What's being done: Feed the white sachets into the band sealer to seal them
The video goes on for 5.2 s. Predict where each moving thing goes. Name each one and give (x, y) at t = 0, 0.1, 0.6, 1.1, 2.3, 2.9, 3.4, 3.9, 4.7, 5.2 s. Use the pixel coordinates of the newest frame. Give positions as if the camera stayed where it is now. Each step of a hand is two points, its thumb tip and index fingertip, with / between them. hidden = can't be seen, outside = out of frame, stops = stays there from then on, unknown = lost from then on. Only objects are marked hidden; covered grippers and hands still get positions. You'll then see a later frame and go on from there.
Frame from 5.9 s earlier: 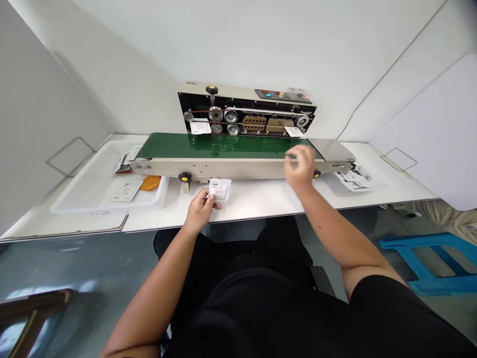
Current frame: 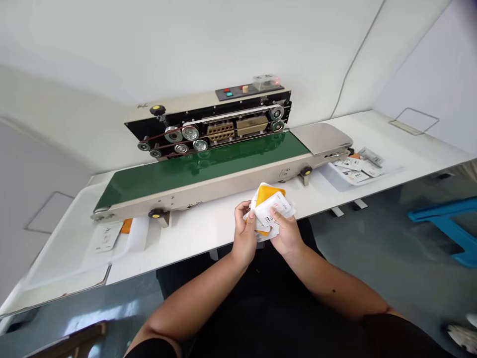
bunch of white and orange sachets: (270, 209) (263, 211) (231, 209) (230, 217) (237, 201) stops
white sachet: hidden hidden hidden hidden (219, 211) (207, 215) (283, 140) (274, 126) stops
white sachet: hidden hidden hidden hidden hidden hidden (238, 217) (232, 219) (299, 124) (270, 127)
left hand: (251, 210)/(250, 204) (246, 213)/(245, 205) (233, 227)/(222, 204) (234, 228)/(230, 208) (218, 227)/(218, 213) (195, 220)/(199, 222) (237, 227)/(235, 209) (224, 221)/(230, 217) (240, 234)/(242, 218) (217, 219)/(223, 215)
right hand: (270, 207)/(271, 194) (263, 210)/(264, 198) (241, 215)/(229, 214) (236, 231)/(226, 211) unknown

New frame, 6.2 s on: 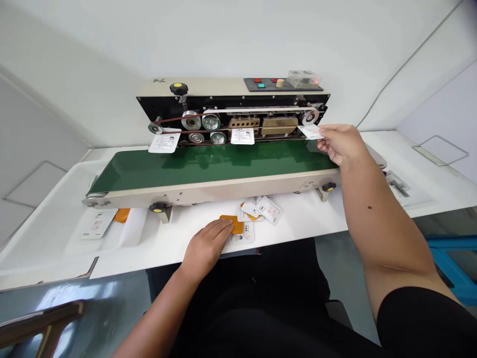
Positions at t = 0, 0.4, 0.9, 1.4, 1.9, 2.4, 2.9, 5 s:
white sachet: (311, 131) (292, 135) (292, 135) (292, 135) (292, 135) (292, 135) (292, 135) hidden
orange sachet: (232, 225) (221, 213) (309, 151) (305, 132) (305, 132) (305, 132) (305, 132) hidden
white sachet: (243, 233) (243, 233) (241, 235) (230, 237) (257, 201) (316, 131) (289, 135) (289, 135)
white sachet: hidden hidden hidden hidden hidden hidden (266, 220) (300, 132)
orange sachet: hidden hidden hidden hidden hidden hidden (250, 229) (228, 238)
left hand: (226, 236)/(235, 227) (211, 212)/(210, 214) (244, 244)/(245, 227) (221, 238)/(226, 235) (253, 222)/(249, 217) (248, 246)/(250, 225) (245, 249)/(244, 222) (222, 241)/(228, 234)
right hand: (310, 126)/(314, 130) (300, 168)/(294, 160) (315, 157)/(314, 150) unknown

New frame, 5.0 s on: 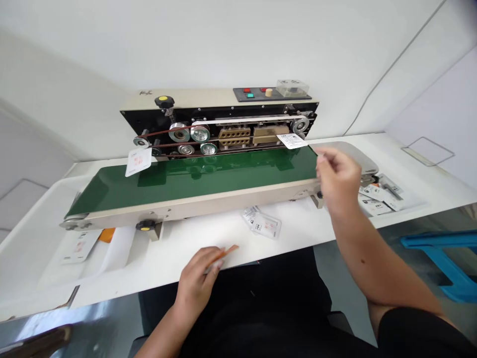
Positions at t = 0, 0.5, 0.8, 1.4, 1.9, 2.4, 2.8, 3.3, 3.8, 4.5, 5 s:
orange sachet: (224, 254) (283, 187) (325, 143) (312, 139) (293, 141) stops
white sachet: hidden (228, 232) (221, 232) (220, 231) (221, 236) (282, 205) (320, 143) (318, 135) (289, 139) stops
white sachet: hidden hidden hidden hidden hidden hidden (254, 228) (253, 238) (261, 244) (329, 131) (301, 139)
white sachet: (267, 226) (267, 226) (267, 226) (267, 226) (267, 226) (267, 226) (273, 243) (270, 259) (251, 255) (238, 239) (235, 237)
left hand: (217, 258)/(223, 249) (230, 234)/(231, 223) (223, 233)/(224, 226) (221, 232)/(223, 225) (223, 232)/(224, 232) (273, 252)/(268, 220) (268, 263)/(272, 238) (258, 260)/(267, 248) (249, 247)/(258, 238) (234, 236)/(238, 233) (230, 234)/(234, 235)
right hand: (314, 158)/(310, 151) (287, 193)/(286, 187) (326, 147)/(330, 139) (317, 138)/(321, 127) (318, 155)/(317, 149) (290, 196)/(289, 194) (333, 141)/(332, 137) (325, 133)/(328, 131) (271, 243)/(259, 223) (333, 133)/(329, 138) (309, 149)/(302, 137)

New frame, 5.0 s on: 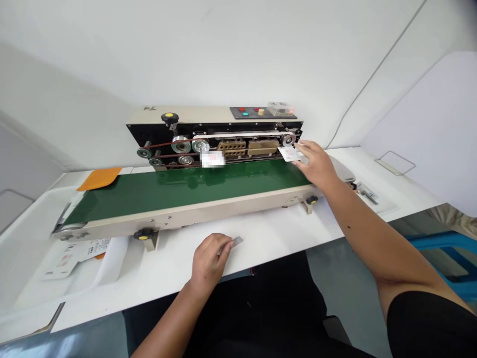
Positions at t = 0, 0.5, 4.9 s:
white sachet: (291, 153) (266, 157) hidden
white sachet: (234, 243) (257, 212) hidden
left hand: (229, 241)/(232, 243) (234, 242)/(230, 241) (241, 241)/(242, 241)
right hand: (297, 162)/(291, 151) (269, 213)/(264, 207) (342, 192)/(345, 186)

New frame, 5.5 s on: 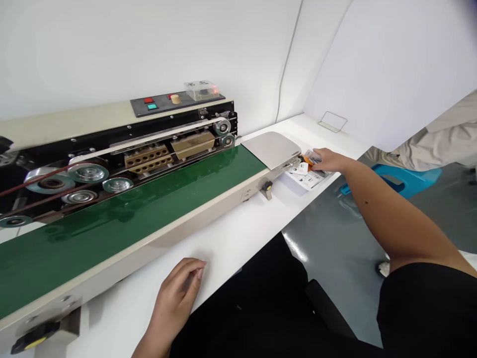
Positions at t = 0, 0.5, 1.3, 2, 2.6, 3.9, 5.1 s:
bunch of white and orange sachets: (310, 162) (307, 160) (329, 143) (222, 257) (187, 268) (189, 289) (195, 279)
left hand: (202, 271)/(205, 269) (202, 272)/(205, 270) (201, 273)/(205, 271) (217, 278)/(204, 254) (181, 271)/(177, 261) (205, 294)/(185, 258) (200, 308)/(187, 284)
right hand: (310, 170)/(312, 156) (302, 161)/(306, 159) (332, 146)/(334, 141) (222, 259)/(223, 240) (193, 263)/(195, 242) (197, 292)/(176, 275) (217, 230)/(215, 214)

